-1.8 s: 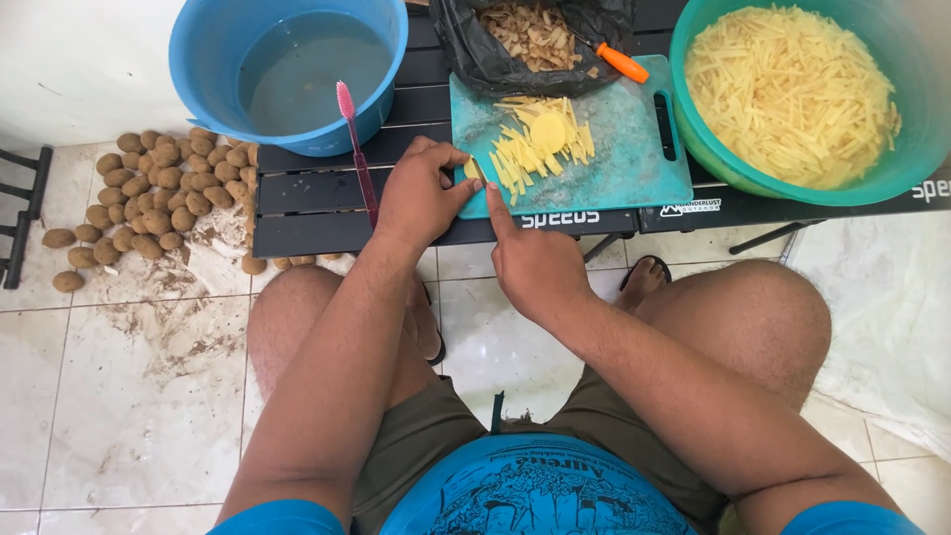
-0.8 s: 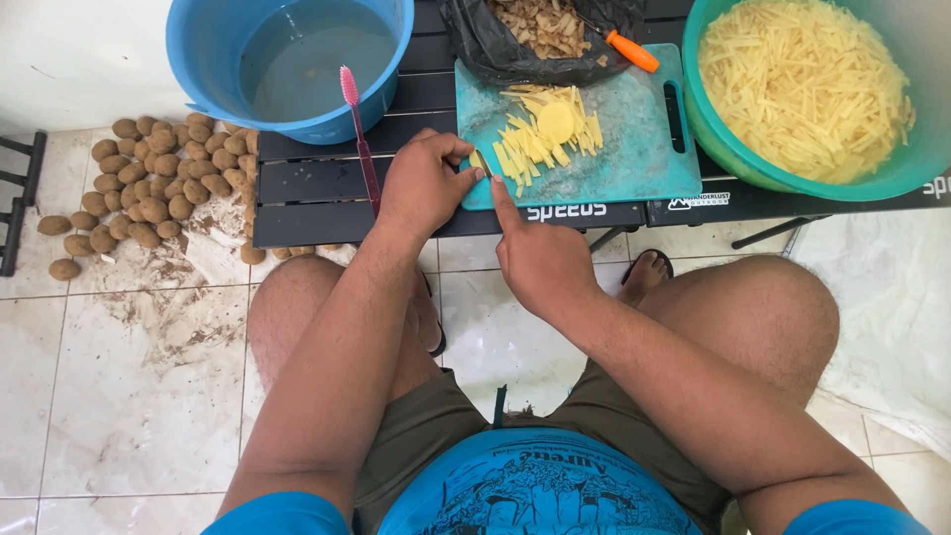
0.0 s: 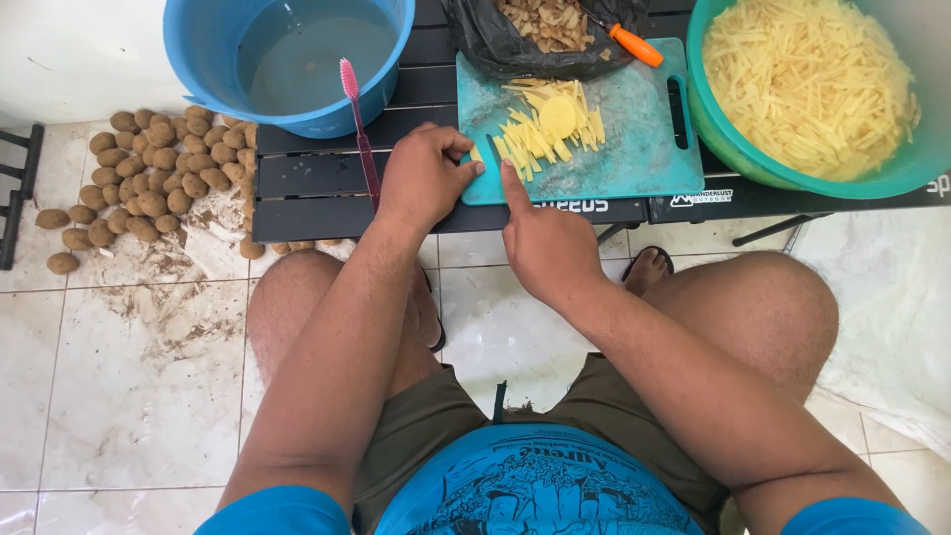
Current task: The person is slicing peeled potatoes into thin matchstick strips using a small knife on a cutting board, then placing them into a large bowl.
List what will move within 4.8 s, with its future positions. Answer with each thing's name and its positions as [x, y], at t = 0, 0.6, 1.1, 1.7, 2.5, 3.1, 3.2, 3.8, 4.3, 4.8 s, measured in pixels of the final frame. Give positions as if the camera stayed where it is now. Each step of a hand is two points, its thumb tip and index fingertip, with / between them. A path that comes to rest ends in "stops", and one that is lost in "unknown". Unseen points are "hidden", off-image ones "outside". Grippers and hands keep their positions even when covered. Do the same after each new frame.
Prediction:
small knife with orange patterned handle: [498, 156] [478, 155] [484, 164] [480, 152] [488, 163] [487, 163] [488, 163] [480, 159] [504, 166] [517, 186]
left hand: [471, 170]/[465, 150] [468, 170]/[465, 153] [468, 171]/[465, 155] [464, 168]/[464, 153] [465, 171]/[468, 159] [466, 170]/[470, 161] [467, 171]/[471, 162] [464, 169]/[468, 160] [480, 167]/[482, 156] [481, 166]/[485, 155]
right hand: [520, 218]/[513, 166] [497, 220]/[488, 164] [509, 227]/[500, 172] [499, 215]/[489, 161] [511, 224]/[502, 171] [511, 223]/[504, 171] [510, 222]/[503, 170] [498, 224]/[493, 169] [531, 219]/[521, 173] [527, 207]/[527, 175]

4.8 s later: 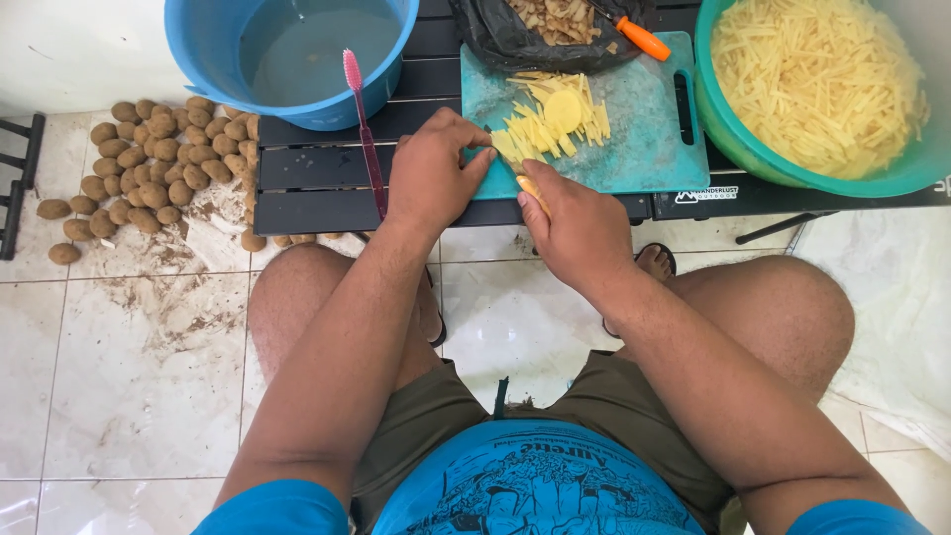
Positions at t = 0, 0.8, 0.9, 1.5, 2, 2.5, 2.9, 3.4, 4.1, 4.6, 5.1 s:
small knife with orange patterned handle: [520, 178] [524, 177] [524, 177] [535, 166] [633, 101] [625, 89] [529, 171] [540, 138] [551, 164] [548, 149] [541, 152]
round potato slice: [562, 113] [562, 113] [562, 113] [562, 113] [569, 106] [553, 49] [475, 136] stops
left hand: [484, 157]/[487, 146] [476, 150]/[498, 151] [477, 151]/[500, 148] [478, 152]/[488, 137] [573, 124]/[548, 97] [535, 45]/[541, 47] [462, 137]/[464, 123] [481, 152]/[467, 121] [490, 162]/[479, 125] stops
right hand: [530, 200]/[530, 167] [529, 195]/[537, 173] [531, 197]/[538, 175] [558, 179]/[556, 177] [662, 114]/[646, 117] [657, 102]/[632, 106] [550, 197]/[529, 162] [563, 180]/[545, 126] [573, 201]/[554, 151] [561, 179]/[553, 135] [557, 179]/[545, 135]

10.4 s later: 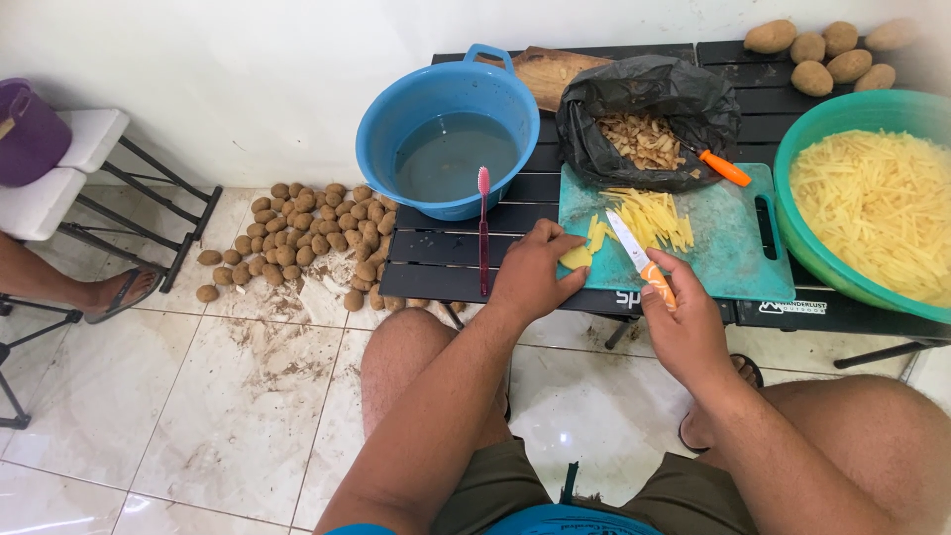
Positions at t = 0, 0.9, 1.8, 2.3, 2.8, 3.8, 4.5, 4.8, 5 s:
small knife with orange patterned handle: [643, 263] [643, 263] [641, 263] [641, 264] [619, 270] stops
right hand: [650, 290]/[647, 250] [650, 290]/[646, 250] [651, 291]/[647, 251] [648, 291]/[644, 252] [629, 300]/[617, 253] [635, 302]/[619, 254] [629, 296]/[615, 251] stops

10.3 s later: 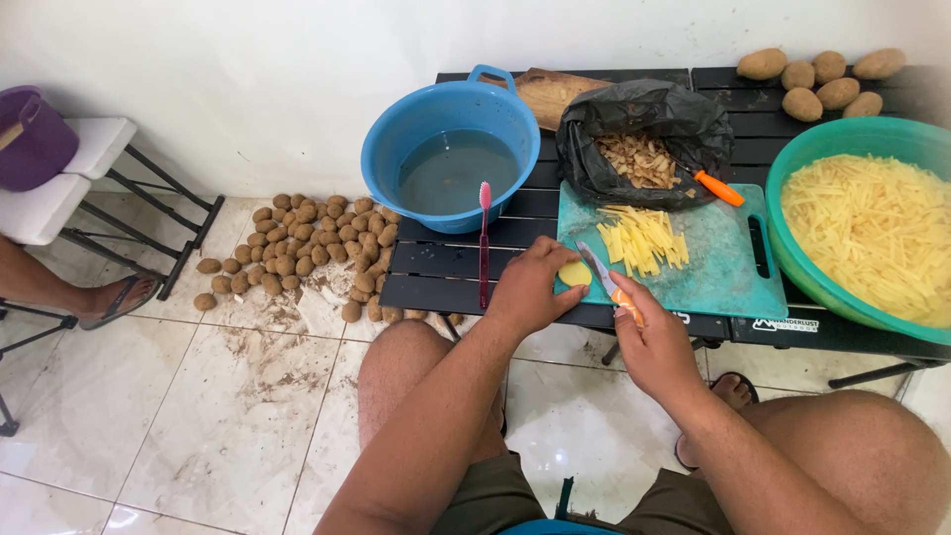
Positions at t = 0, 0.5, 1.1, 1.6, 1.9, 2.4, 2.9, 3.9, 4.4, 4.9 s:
small knife with orange patterned handle: [611, 287] [612, 284] [614, 281] [611, 285] [595, 284] [588, 283] [587, 276] [593, 274] [588, 281] [596, 273]
right hand: [622, 311]/[609, 268] [625, 308]/[609, 263] [628, 305]/[617, 258] [626, 319]/[616, 274] [611, 343]/[600, 289] [602, 346]/[598, 291] [599, 332]/[598, 282] [602, 332]/[603, 283] [602, 341]/[598, 289] [605, 331]/[604, 281]

